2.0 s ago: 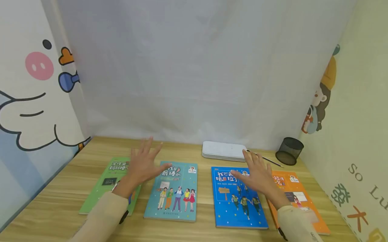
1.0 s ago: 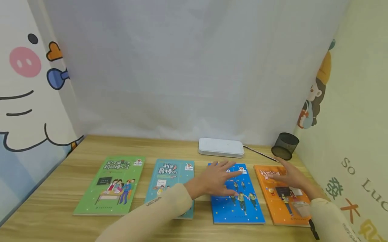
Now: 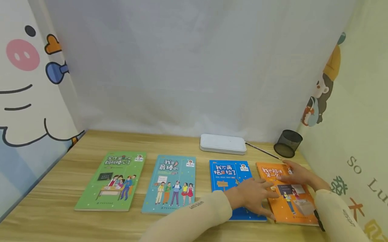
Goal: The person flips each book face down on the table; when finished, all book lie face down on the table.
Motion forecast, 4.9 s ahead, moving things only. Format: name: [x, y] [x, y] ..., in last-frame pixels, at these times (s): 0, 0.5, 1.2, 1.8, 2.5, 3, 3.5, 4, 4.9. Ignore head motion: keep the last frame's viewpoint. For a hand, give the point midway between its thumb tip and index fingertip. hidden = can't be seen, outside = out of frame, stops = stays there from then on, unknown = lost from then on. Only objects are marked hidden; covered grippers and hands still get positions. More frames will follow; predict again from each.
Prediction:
orange book: [287, 193] [287, 193] [287, 193] [292, 192] [293, 190] [294, 186] [298, 176] [290, 169] [289, 159]
left hand: [271, 202] [277, 210] [277, 212] [276, 212] [277, 212] [283, 210] [289, 200] [297, 193] [291, 181]
right hand: [273, 166] [273, 167] [273, 165] [283, 163] [285, 160] [288, 154] [294, 144] [295, 139] [293, 134]

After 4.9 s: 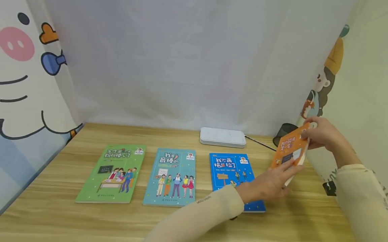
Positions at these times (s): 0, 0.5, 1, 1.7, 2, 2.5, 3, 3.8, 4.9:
orange book: [290, 153] [293, 154] [289, 154] [290, 150] [288, 151] [287, 153] [290, 153] [291, 165] [295, 179]
left hand: [290, 175] [282, 164] [278, 158] [274, 152] [274, 152] [273, 151] [272, 154] [269, 165] [274, 183]
right hand: [294, 129] [296, 127] [295, 122] [294, 130] [291, 134] [294, 136] [296, 141] [296, 143] [293, 151]

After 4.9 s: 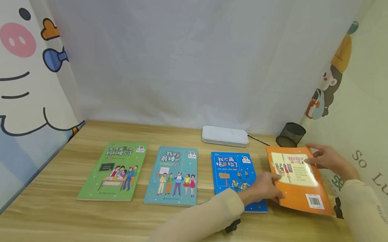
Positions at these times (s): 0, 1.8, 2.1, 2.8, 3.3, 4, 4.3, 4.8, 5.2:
orange book: [298, 179] [295, 184] [295, 184] [292, 187] stops
right hand: [297, 151] [292, 161] unknown

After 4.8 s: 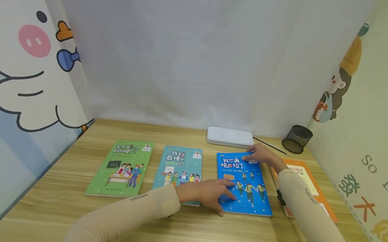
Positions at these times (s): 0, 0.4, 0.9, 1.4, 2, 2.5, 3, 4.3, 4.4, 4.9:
bright blue book: [243, 184] [243, 183] [243, 182] [245, 179] [245, 165] [245, 161] [245, 159] [245, 156] [246, 155] [245, 152]
right hand: [239, 154] [242, 154] [244, 154] [246, 149] [252, 135] [253, 133] [252, 132] [254, 124] [255, 125] [258, 134]

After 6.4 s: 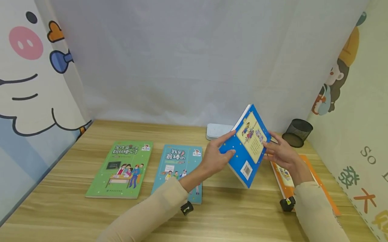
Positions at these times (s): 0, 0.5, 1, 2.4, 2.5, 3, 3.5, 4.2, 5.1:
bright blue book: [246, 145] [248, 149] [244, 156] [245, 177] stops
left hand: [231, 139] [230, 145] [226, 154] [227, 182] [227, 182] [227, 182] [225, 181] [200, 174] [180, 187]
right hand: [257, 135] [260, 135] [257, 135] [249, 151] [249, 152] [251, 154] [252, 153] [228, 139] [192, 146]

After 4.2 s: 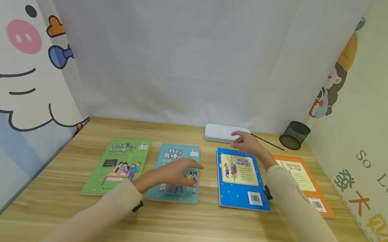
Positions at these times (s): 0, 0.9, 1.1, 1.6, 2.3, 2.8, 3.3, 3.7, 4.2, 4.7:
light teal book: [175, 172] [175, 172] [175, 172] [175, 173] [176, 172] [179, 167] [186, 152] [188, 147] [191, 144] [193, 139]
left hand: [198, 174] [177, 187] [177, 187] [176, 189] [177, 187] [181, 181] [196, 172] [193, 156] [187, 149] [184, 144]
right hand: [226, 139] [190, 146] [188, 146] [186, 145] [189, 145] [193, 138] [200, 125] [204, 124] [204, 121] [205, 116]

